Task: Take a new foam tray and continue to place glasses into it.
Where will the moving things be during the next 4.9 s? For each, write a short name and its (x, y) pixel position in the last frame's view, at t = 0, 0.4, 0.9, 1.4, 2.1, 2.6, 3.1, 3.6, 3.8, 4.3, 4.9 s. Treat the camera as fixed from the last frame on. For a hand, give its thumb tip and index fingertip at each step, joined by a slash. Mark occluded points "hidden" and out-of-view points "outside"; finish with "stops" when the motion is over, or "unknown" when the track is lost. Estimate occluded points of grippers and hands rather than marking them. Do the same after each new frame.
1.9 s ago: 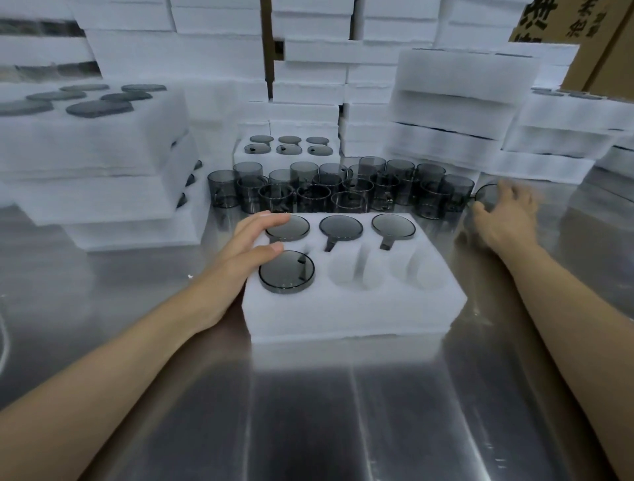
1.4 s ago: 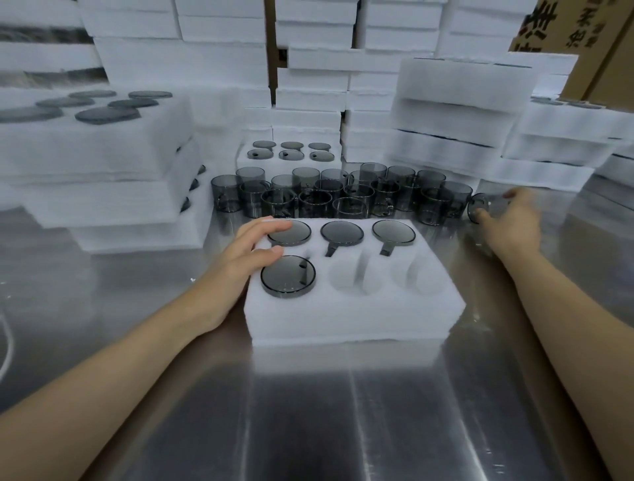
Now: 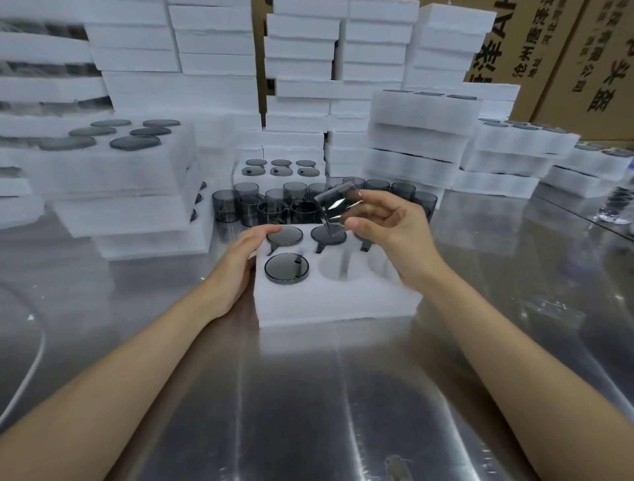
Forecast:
smoky glass mug: (338, 203) (335, 251) (341, 257) (336, 268) stops
smoky glass mug: (403, 213) (403, 213) (403, 213) (403, 213) (403, 213) (405, 216) (407, 201) (393, 196) (401, 194) (409, 202) (394, 253)
left hand: (265, 235)/(284, 228) (266, 234)/(285, 229) (267, 234)/(286, 229) (268, 234)/(284, 229) (281, 249)/(288, 228) stops
right hand: (346, 221)/(349, 195) (327, 252)/(325, 239) (319, 260)/(312, 222) (315, 319)/(307, 237) (421, 231)/(424, 206) (401, 228)/(413, 213) (407, 198)/(398, 206) (405, 192)/(395, 191) (413, 183)/(404, 178) (423, 182)/(397, 164) (370, 265)/(367, 238)

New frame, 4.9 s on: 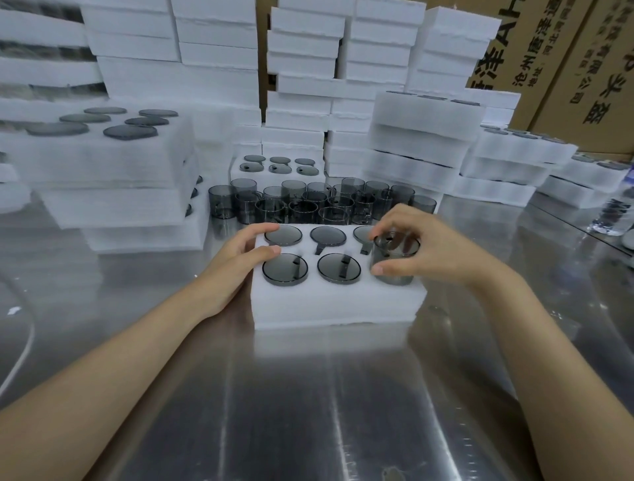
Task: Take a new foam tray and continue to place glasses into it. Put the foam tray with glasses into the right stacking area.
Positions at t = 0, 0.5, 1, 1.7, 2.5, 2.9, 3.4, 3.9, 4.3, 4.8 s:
white foam tray: (335, 277) (335, 277) (335, 277) (336, 276) (319, 243) (322, 241) (309, 228) (316, 141) (278, 141) (283, 155)
smoky glass mug: (339, 269) (339, 269) (339, 269) (339, 269) (327, 259) (329, 260) (314, 243) (318, 136) (279, 131) hidden
smoky glass mug: (395, 257) (389, 263) (388, 268) (388, 268) (379, 258) (381, 260) (366, 239) (361, 145) (309, 125) (316, 147)
left hand: (283, 249)/(289, 227) (283, 250)/(289, 228) (283, 250)/(288, 228) (285, 257)/(272, 208) (268, 244)/(237, 193) (276, 240)/(267, 204) (255, 224)/(255, 203) (232, 218)/(257, 219) (235, 225)/(260, 229) (237, 225)/(262, 232)
right hand: (371, 269)/(369, 241) (355, 255)/(374, 237) (364, 238)/(344, 215) (394, 230)/(394, 241) (355, 276)/(375, 200) (372, 231)/(376, 198) (369, 242)/(360, 213) (365, 150)/(360, 155) (307, 122)/(320, 131) (277, 121)/(270, 101)

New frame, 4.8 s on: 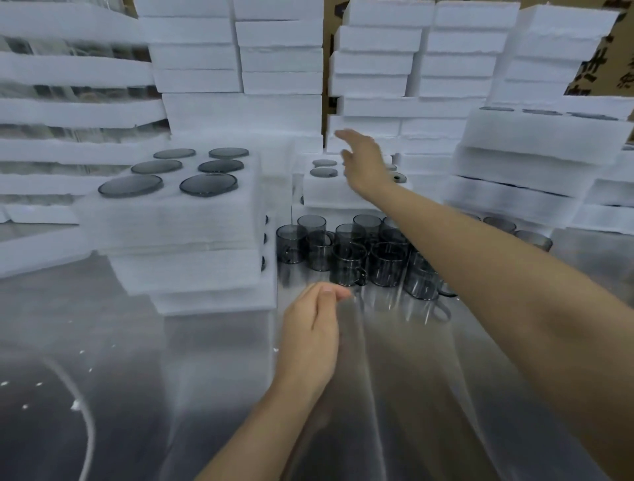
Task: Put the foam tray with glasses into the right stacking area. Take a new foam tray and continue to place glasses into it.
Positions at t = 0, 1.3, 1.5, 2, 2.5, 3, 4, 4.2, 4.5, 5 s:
white foam tray: hidden (406, 299) (442, 358) (464, 343) (445, 337) (455, 353) (464, 361) stops
smoky glass mug: hidden hidden (511, 263) (511, 263) (483, 249) (527, 232) (395, 294) (392, 295) stops
left hand: (325, 287)/(354, 296) (297, 280)/(315, 283) (310, 274)/(330, 269) (366, 296)/(351, 264) (351, 317)/(348, 273) (353, 317)/(369, 283) (354, 308)/(363, 273) (363, 316)/(365, 268) (360, 314)/(361, 258) (356, 319)/(371, 258)
right hand: (353, 151)/(343, 129) (587, 343)/(531, 307) (599, 414)/(542, 390) (575, 277)/(556, 268) (468, 258)/(459, 225) (513, 252)/(524, 224) (396, 288)/(385, 274) (390, 289)/(375, 281) (388, 295)/(381, 298) (416, 302)/(380, 286)

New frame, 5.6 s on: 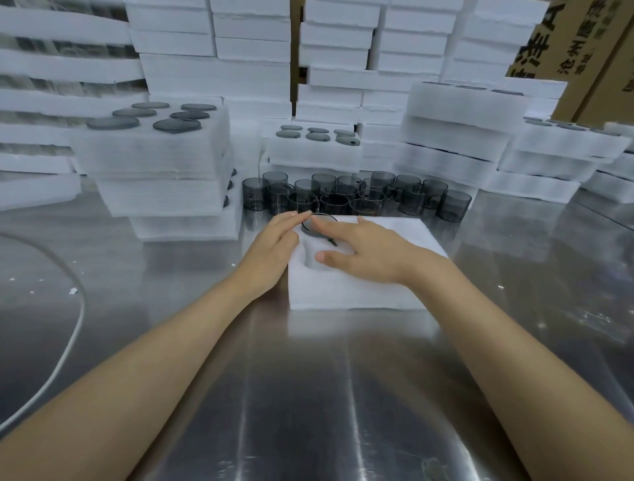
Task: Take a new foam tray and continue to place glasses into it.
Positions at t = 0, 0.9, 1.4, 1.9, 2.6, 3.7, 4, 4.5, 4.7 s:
smoky glass mug: (367, 206) (368, 208) (370, 206) (370, 187) (369, 215) (365, 219) (364, 220) (364, 227) (364, 228)
left hand: (290, 234)/(312, 212) (289, 236)/(305, 212) (297, 229)/(308, 214) (298, 220)/(313, 208) stops
right hand: (317, 252)/(306, 218) (360, 210)/(358, 212) (364, 211)/(380, 225) (394, 168)/(387, 189) (365, 192)/(372, 204) (369, 201)/(366, 204) (373, 213)/(372, 215) (372, 233)/(376, 244) (376, 233)/(373, 243)

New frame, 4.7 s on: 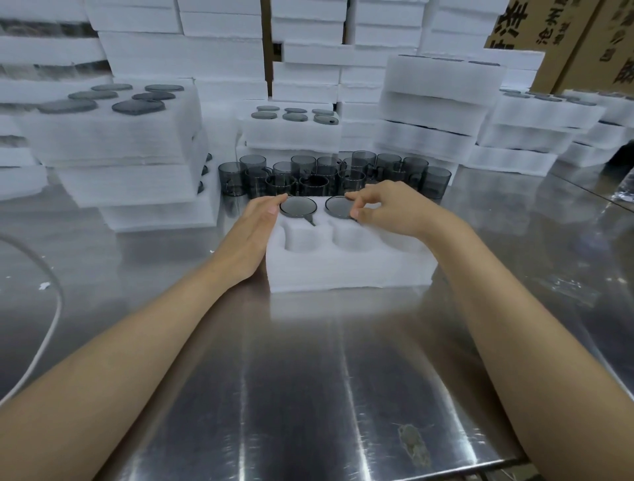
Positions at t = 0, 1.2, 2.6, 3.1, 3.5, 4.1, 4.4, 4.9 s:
smoky glass mug: hidden (404, 140) (409, 164) (393, 184) (390, 196) (386, 208) stops
right hand: (355, 212)/(352, 222) (401, 142)/(404, 153) (407, 166)/(409, 168) (391, 172)/(399, 180) (378, 182)/(407, 175) (374, 209)/(368, 189) (372, 200)/(360, 208) (438, 203)/(440, 181)

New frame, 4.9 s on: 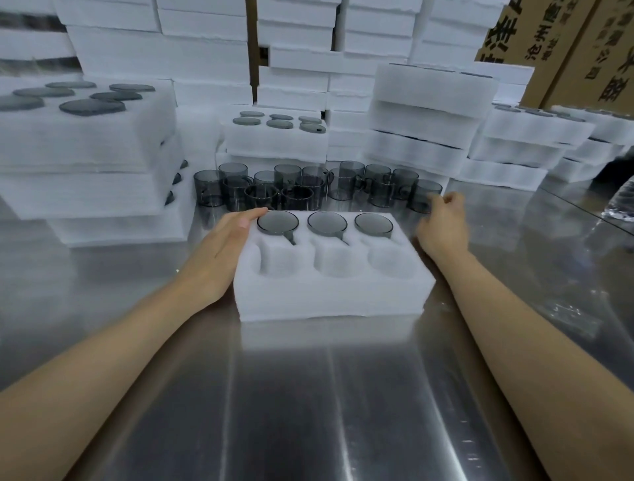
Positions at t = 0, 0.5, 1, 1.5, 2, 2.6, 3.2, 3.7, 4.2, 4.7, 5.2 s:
smoky glass mug: (425, 196) (425, 200) (412, 167) (286, 208) (295, 208) (271, 235) (272, 244) (274, 246) (274, 261) stops
left hand: (244, 212)/(267, 206) (243, 216)/(266, 208) (242, 215)/(259, 205) (258, 228)/(265, 208) (256, 241)/(269, 208) (259, 238)/(274, 227) (255, 241)/(258, 231) (247, 237)/(270, 207) (251, 235)/(269, 207) (256, 235)/(268, 206) (256, 233)/(270, 205)
right hand: (429, 218)/(431, 196) (423, 204)/(439, 197) (401, 168)/(419, 176) (281, 238)/(291, 161) (300, 234)/(296, 180) (283, 243)/(274, 233) (272, 251)/(284, 249) (270, 267)/(249, 224) (262, 321)/(252, 232) (422, 202)/(406, 195) (386, 204)/(390, 181)

